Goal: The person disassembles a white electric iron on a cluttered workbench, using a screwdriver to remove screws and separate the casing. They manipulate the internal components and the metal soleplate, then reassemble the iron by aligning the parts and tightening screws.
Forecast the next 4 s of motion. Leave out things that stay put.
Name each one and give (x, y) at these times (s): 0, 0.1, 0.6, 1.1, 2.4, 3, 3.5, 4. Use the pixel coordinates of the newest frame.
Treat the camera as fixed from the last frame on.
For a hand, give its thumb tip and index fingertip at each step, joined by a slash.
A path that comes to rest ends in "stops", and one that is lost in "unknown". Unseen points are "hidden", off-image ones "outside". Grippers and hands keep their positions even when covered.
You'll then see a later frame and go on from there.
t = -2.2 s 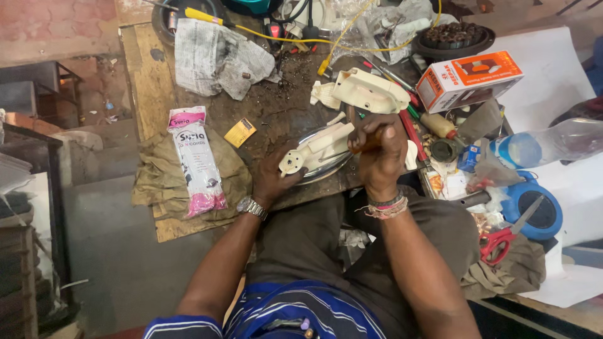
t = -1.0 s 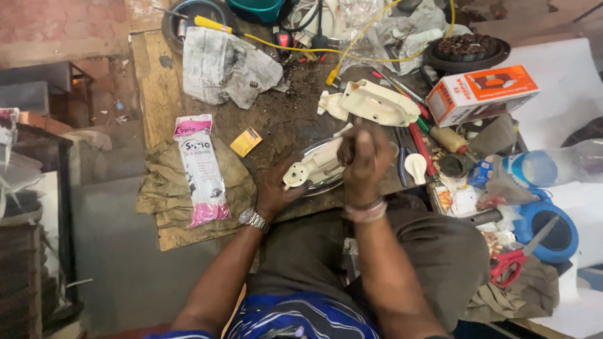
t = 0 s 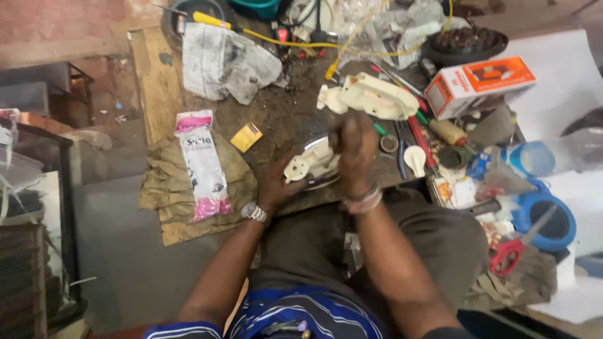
long screwdriver with amber handle: (341, 146) (340, 146) (362, 142) (375, 152) (351, 142) (348, 147) (353, 141) (344, 147)
right hand: (353, 118)/(338, 128) (349, 120)/(336, 134) (374, 112)/(360, 123) (416, 129)/(397, 135) (359, 141)/(343, 154) (362, 119)/(346, 128) (365, 146)/(345, 156) (349, 125)/(336, 135)

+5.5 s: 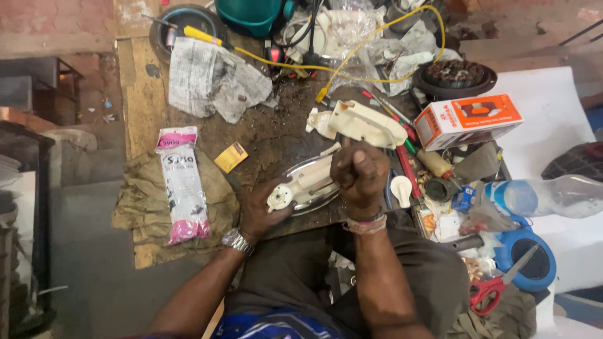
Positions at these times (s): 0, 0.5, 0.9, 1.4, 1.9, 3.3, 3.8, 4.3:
long screwdriver with amber handle: (345, 174) (341, 183) (330, 180) (329, 181) (322, 186) (395, 184) (412, 221) hidden
left hand: (291, 208)/(287, 182) (295, 207)/(289, 180) (295, 206)/(288, 179) (295, 206)/(289, 180) (297, 206)/(288, 180) (290, 208)/(276, 175) (282, 213)/(275, 182) (277, 216)/(265, 179)
right hand: (363, 155)/(346, 168) (354, 187)/(347, 195) (334, 193)/(328, 196) (330, 162)/(323, 171) (337, 166)/(321, 168) (405, 183)/(443, 155) (413, 170)/(427, 160) (304, 190)/(309, 174)

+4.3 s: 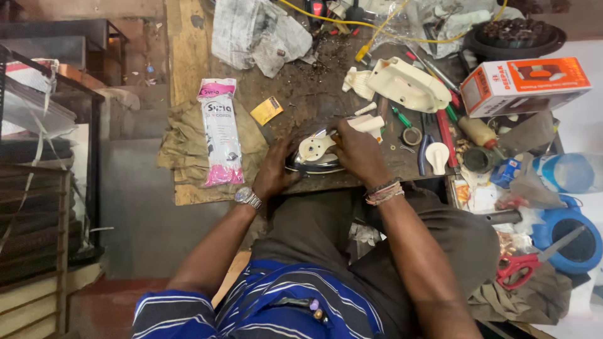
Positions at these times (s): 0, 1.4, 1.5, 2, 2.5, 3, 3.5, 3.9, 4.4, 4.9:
white electric iron with metal soleplate: (325, 148) (337, 141) (336, 140) (330, 133) (331, 144) (308, 152) (322, 146) (332, 133) (330, 137) (329, 145)
long screwdriver with amber handle: hidden (431, 151) (444, 156) (456, 154) (465, 156) (485, 170) (513, 189) (545, 211) (405, 131) (355, 119)
left hand: (300, 173)/(291, 133) (347, 158)/(349, 150) (347, 153)/(349, 142) (349, 142)/(343, 149) (343, 141)/(330, 141) (319, 150)/(301, 145) (332, 138)/(322, 122) (334, 130)/(332, 111) (347, 145)/(357, 126) (339, 140)/(352, 129)
right hand: (329, 144)/(335, 128) (421, 118)/(446, 99) (437, 120)/(462, 104) (452, 117)/(480, 103) (461, 120)/(478, 112) (527, 207)/(555, 212) (491, 200)/(540, 199) (498, 165)/(582, 145) (386, 140)/(410, 119) (343, 132)/(355, 96)

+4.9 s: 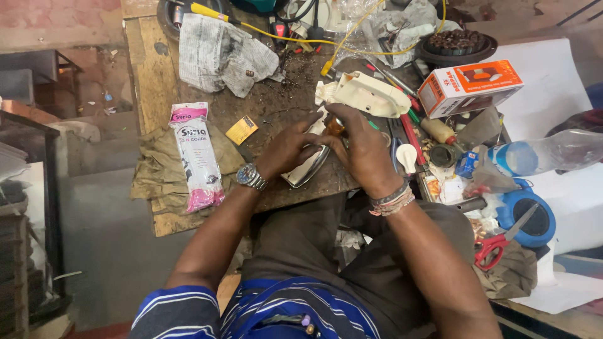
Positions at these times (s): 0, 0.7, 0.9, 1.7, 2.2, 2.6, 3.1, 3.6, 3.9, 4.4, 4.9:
long screwdriver with amber handle: (334, 127) (329, 125) (327, 128) (318, 128) (323, 127) (327, 125) hidden hidden hidden (323, 128) hidden
left hand: (317, 150)/(329, 138) (319, 150)/(328, 136) (318, 148)/(324, 138) (316, 149)/(321, 139) (317, 149)/(320, 125) (313, 142)/(308, 118) (314, 141)/(304, 119) (315, 141)/(306, 117) (314, 141)/(305, 122) (313, 143)/(304, 123) (312, 143)/(309, 128)
right hand: (323, 139)/(332, 106) (318, 136)/(320, 100) (332, 139)/(327, 106) (321, 140)/(315, 108) (321, 133)/(327, 100) (323, 136)/(318, 105) (314, 141)/(305, 112) (314, 145)/(308, 113) (321, 141)/(315, 115) (313, 144)/(313, 107) (324, 131)/(307, 115)

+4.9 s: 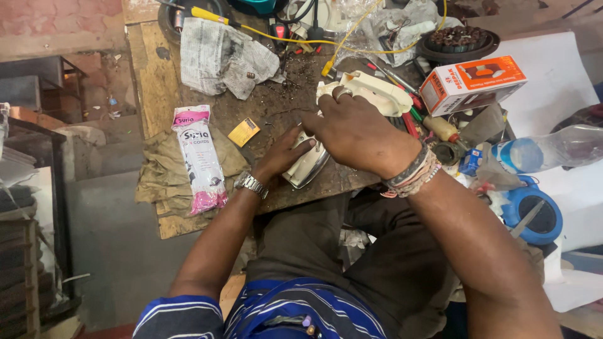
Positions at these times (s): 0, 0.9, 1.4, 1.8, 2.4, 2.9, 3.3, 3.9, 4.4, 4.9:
white electric iron with metal soleplate: (308, 156) (312, 159) (310, 161) (309, 161) (312, 157) (315, 149) stops
small green screwdriver: hidden hidden hidden hidden hidden (375, 125) (375, 125) (359, 142) (348, 156) (346, 152)
left hand: (312, 144)/(310, 128) (323, 148)/(323, 139) (325, 147)/(325, 136) (324, 148)/(323, 139) (320, 145)/(326, 142) (315, 152)/(331, 143) (311, 148)/(328, 129) (319, 139)/(311, 141) stops
right hand: (323, 132)/(306, 117) (323, 131)/(317, 121) (325, 138)/(314, 134) (321, 136)/(313, 126) (338, 157)/(338, 134) (332, 207)/(324, 182) (336, 201)/(333, 177) (375, 128)/(377, 121) (351, 158)/(349, 154) (351, 149)/(346, 150)

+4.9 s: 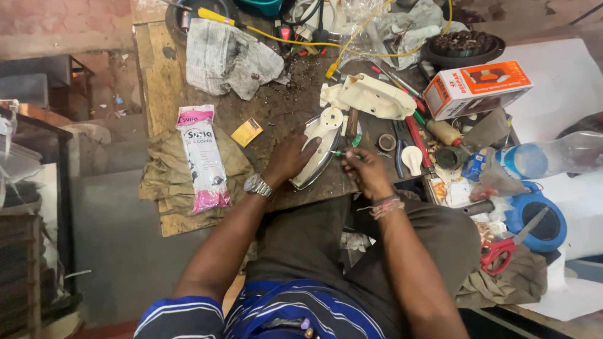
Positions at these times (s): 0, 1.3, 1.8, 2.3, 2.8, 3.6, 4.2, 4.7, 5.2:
small green screwdriver: (346, 154) (353, 155) (346, 156) (346, 150) (326, 152) (334, 144) (333, 145) (332, 149) (350, 131)
right hand: (351, 151)/(347, 152) (357, 153)/(359, 148) (340, 155)/(344, 145) (342, 148)/(345, 144) (331, 161)/(325, 152) (333, 146)/(337, 141) (329, 148)/(337, 147) (334, 154)/(335, 149) (342, 138)/(343, 134)

